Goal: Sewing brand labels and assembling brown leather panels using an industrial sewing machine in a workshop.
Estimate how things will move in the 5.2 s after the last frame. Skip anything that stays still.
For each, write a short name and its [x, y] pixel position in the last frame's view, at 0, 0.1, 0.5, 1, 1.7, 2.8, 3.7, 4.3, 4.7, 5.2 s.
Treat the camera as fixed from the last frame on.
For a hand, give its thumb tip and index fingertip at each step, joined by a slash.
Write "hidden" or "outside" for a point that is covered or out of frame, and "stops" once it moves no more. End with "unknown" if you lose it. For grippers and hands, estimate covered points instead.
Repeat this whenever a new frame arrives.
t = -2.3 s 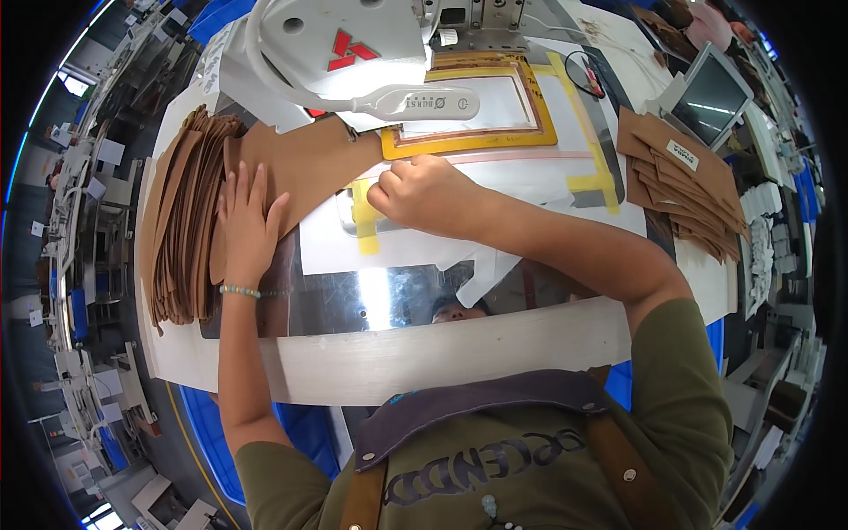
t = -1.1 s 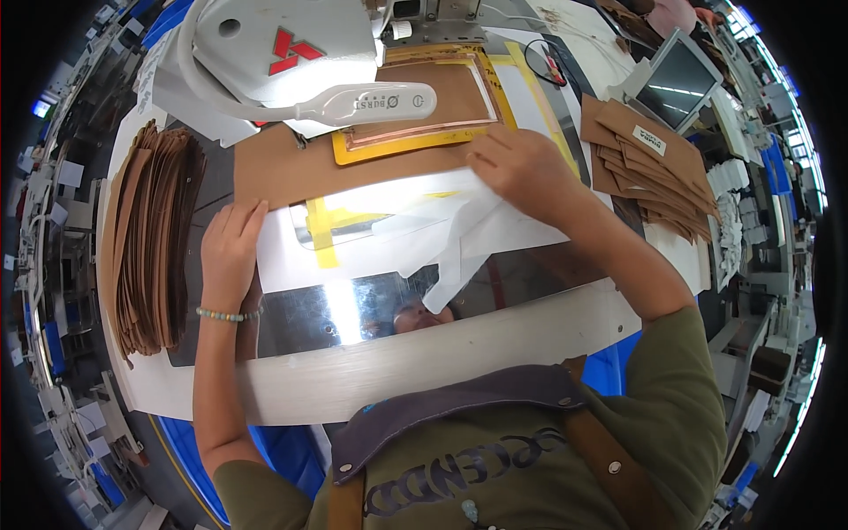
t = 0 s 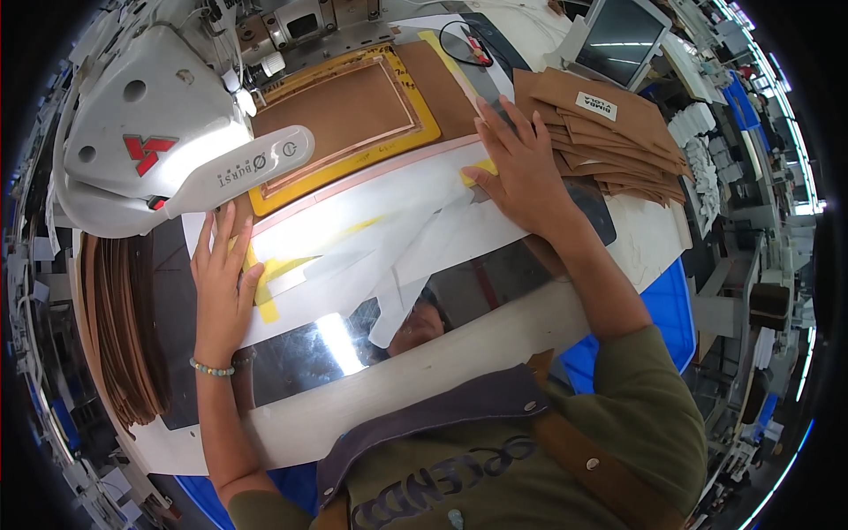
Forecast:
large brown panel: [344, 122] [338, 124] [316, 151] [310, 162] stops
left hand: [254, 263]/[241, 219] [249, 262]/[235, 218] [236, 261]/[222, 223] [257, 255]/[241, 216] [189, 262]/[197, 247] outside outside outside [273, 277]/[267, 285] [275, 271]/[262, 301]
right hand: [467, 171]/[477, 123] [468, 171]/[477, 122] [475, 167]/[465, 127] [476, 160]/[468, 123] [533, 299]/[508, 269] [480, 376]/[468, 349] [482, 375]/[472, 355] [479, 374]/[466, 353] [485, 368]/[470, 347] [471, 375]/[458, 356]

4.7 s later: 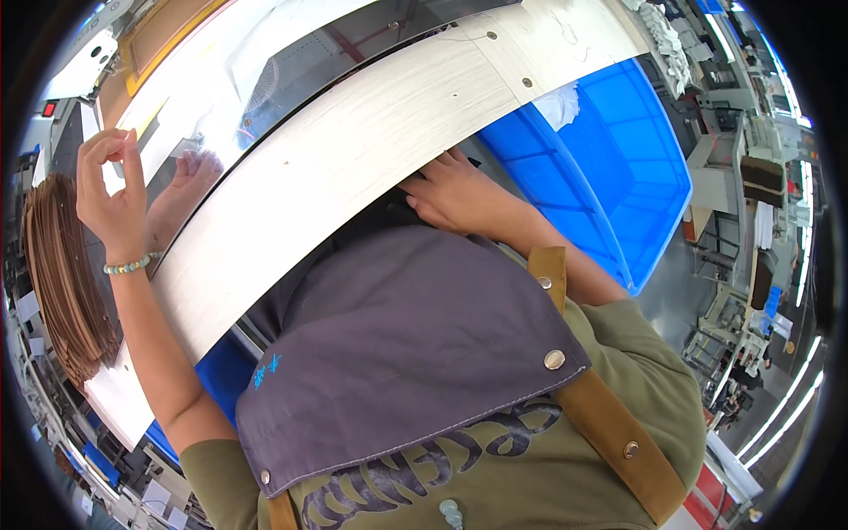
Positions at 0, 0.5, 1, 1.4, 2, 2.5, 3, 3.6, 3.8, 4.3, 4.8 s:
left hand: [131, 132]/[124, 139] [136, 131]/[126, 162] [140, 126]/[132, 144] [143, 128]/[140, 141] [158, 121]/[136, 162] [162, 120]/[140, 160] [165, 121]/[143, 160] [167, 125]/[144, 162] [163, 128]/[143, 161] [187, 150]/[175, 148] [160, 151]/[154, 138]
right hand: [414, 201]/[388, 177] [396, 210]/[378, 194] [402, 208]/[384, 181] [404, 206]/[386, 181] [385, 207]/[379, 172] [379, 208]/[372, 162] [376, 202]/[366, 168] [373, 208]/[372, 174] [372, 209]/[372, 184] [461, 204]/[471, 197] outside

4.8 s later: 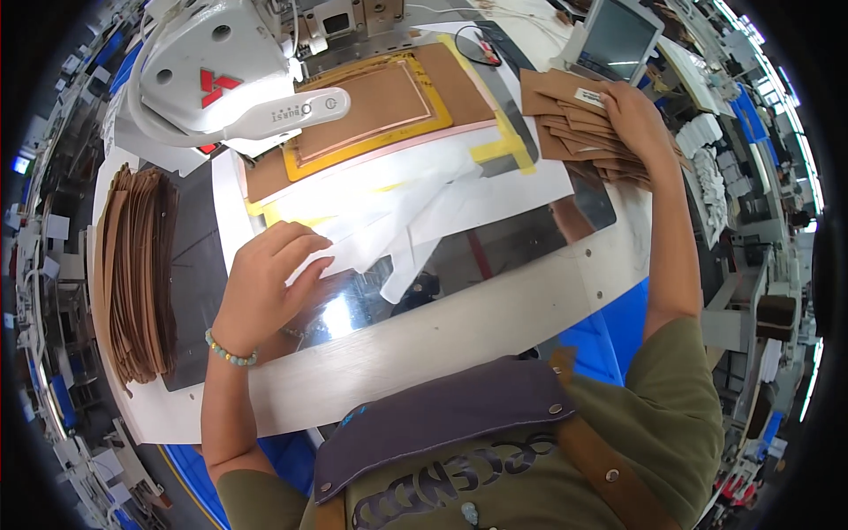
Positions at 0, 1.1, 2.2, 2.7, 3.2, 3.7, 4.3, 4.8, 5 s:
brown pocket piece with white label: [592, 98] [367, 85] [336, 126] [340, 129] [344, 117] [352, 117] [355, 114] [361, 109] [362, 109]
white gooseneck lamp: [294, 111] [294, 111] [294, 111] [306, 96] [295, 58] [300, 68] stops
left hand: [325, 265]/[322, 251] [267, 206]/[260, 173] [278, 147]/[288, 123] [274, 155]/[274, 141] [234, 163]/[235, 146] [284, 148]/[290, 119] [295, 148]/[289, 123] [240, 122]/[260, 98] [248, 131]/[255, 112]
right hand: [603, 94]/[601, 84] [373, 61]/[379, 62] [343, 120]/[341, 120] [297, 86]/[316, 116] [331, 36]/[314, 65] [363, 112]/[360, 104] [341, 137]/[315, 134] [336, 161]/[307, 162] [336, 157]/[307, 159]

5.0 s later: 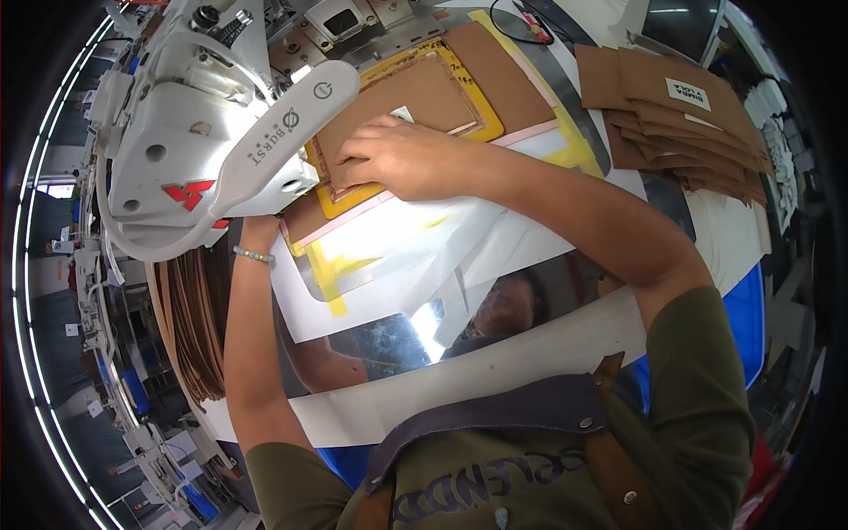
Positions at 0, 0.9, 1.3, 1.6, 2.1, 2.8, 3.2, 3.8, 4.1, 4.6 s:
brown pocket piece with white label: [398, 114] [397, 106] [397, 106] [397, 112] [403, 155] [416, 190] stops
left hand: [278, 157]/[282, 131] [312, 181]/[307, 158] [312, 177]/[306, 156] [308, 172]/[306, 151] [281, 190]/[279, 178] [330, 290]/[331, 267] [480, 391]/[484, 330] [425, 347]/[420, 276] [400, 273]/[398, 218] [406, 241]/[393, 189]
right hand: [376, 175]/[345, 181] [379, 171]/[355, 175] [374, 171]/[350, 180] [373, 176]/[351, 186] [372, 171]/[353, 173] [448, 212]/[414, 189] [551, 323]/[505, 279] [510, 291]/[496, 218] [514, 179]/[484, 139] [506, 152]/[469, 128]

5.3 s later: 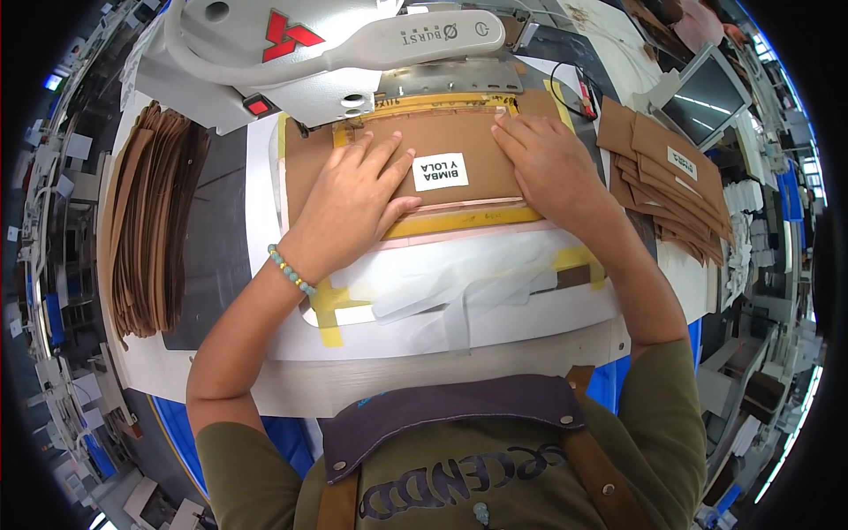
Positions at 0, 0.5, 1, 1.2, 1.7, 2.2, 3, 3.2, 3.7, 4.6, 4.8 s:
left hand: [409, 203]/[407, 152] [412, 196]/[406, 148] [418, 200]/[410, 154] [409, 197]/[402, 154] [379, 180]/[383, 149] [323, 192]/[332, 161] [344, 248]/[365, 207] [343, 244]/[364, 206] [344, 217]/[362, 179] [287, 143]/[297, 125] [222, 149]/[227, 128]
right hand: [520, 157]/[500, 129] [512, 159]/[490, 130] [469, 165]/[447, 135] [447, 166]/[428, 135] [417, 184]/[409, 157] [458, 183]/[441, 160] [410, 199]/[376, 181] [409, 194]/[374, 178] [447, 148]/[428, 131] [439, 142]/[427, 132] [443, 160]/[429, 148]

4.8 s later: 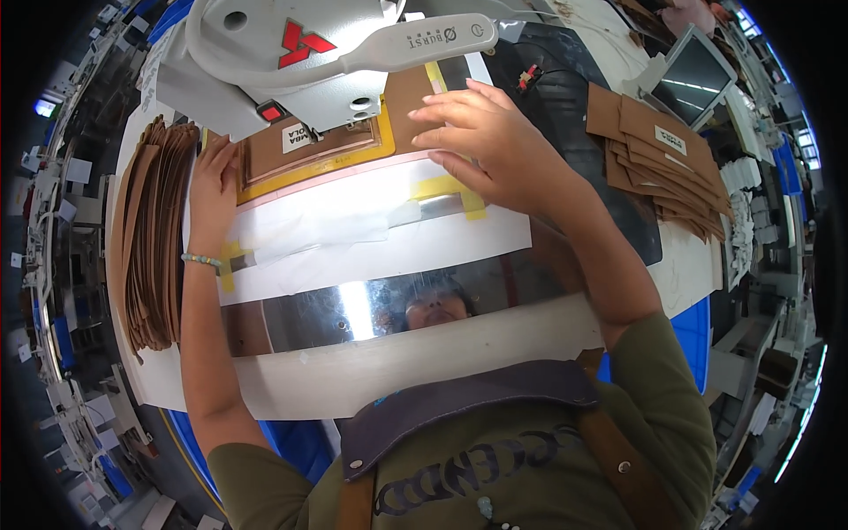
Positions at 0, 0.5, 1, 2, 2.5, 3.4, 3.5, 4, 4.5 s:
large brown panel: [318, 135] [318, 135] [383, 114] [150, 325] [233, 444] hidden hidden hidden hidden
brown pocket piece with white label: [303, 135] [303, 135] [389, 108] [150, 296] [245, 444] hidden hidden hidden hidden
translucent white paper strip: [415, 310] [415, 310] [415, 310] [446, 200] [455, 170] [526, 125] [527, 120] [535, 122] [519, 87]
left hand: [228, 162]/[231, 140] [221, 175]/[219, 150] [286, 155]/[279, 128] [102, 359]/[99, 372] [262, 498]/[245, 492] [167, 411]/[154, 395] [165, 345]/[156, 321] [429, 251]/[457, 199] [395, 238]/[417, 194]
right hand: [446, 157]/[432, 146] [469, 188]/[455, 169] [457, 152]/[461, 146] [469, 204]/[471, 196] [477, 167]/[467, 158] [495, 115]/[486, 106] [492, 109]/[486, 100] [509, 108]/[500, 103] [494, 70]/[480, 69]

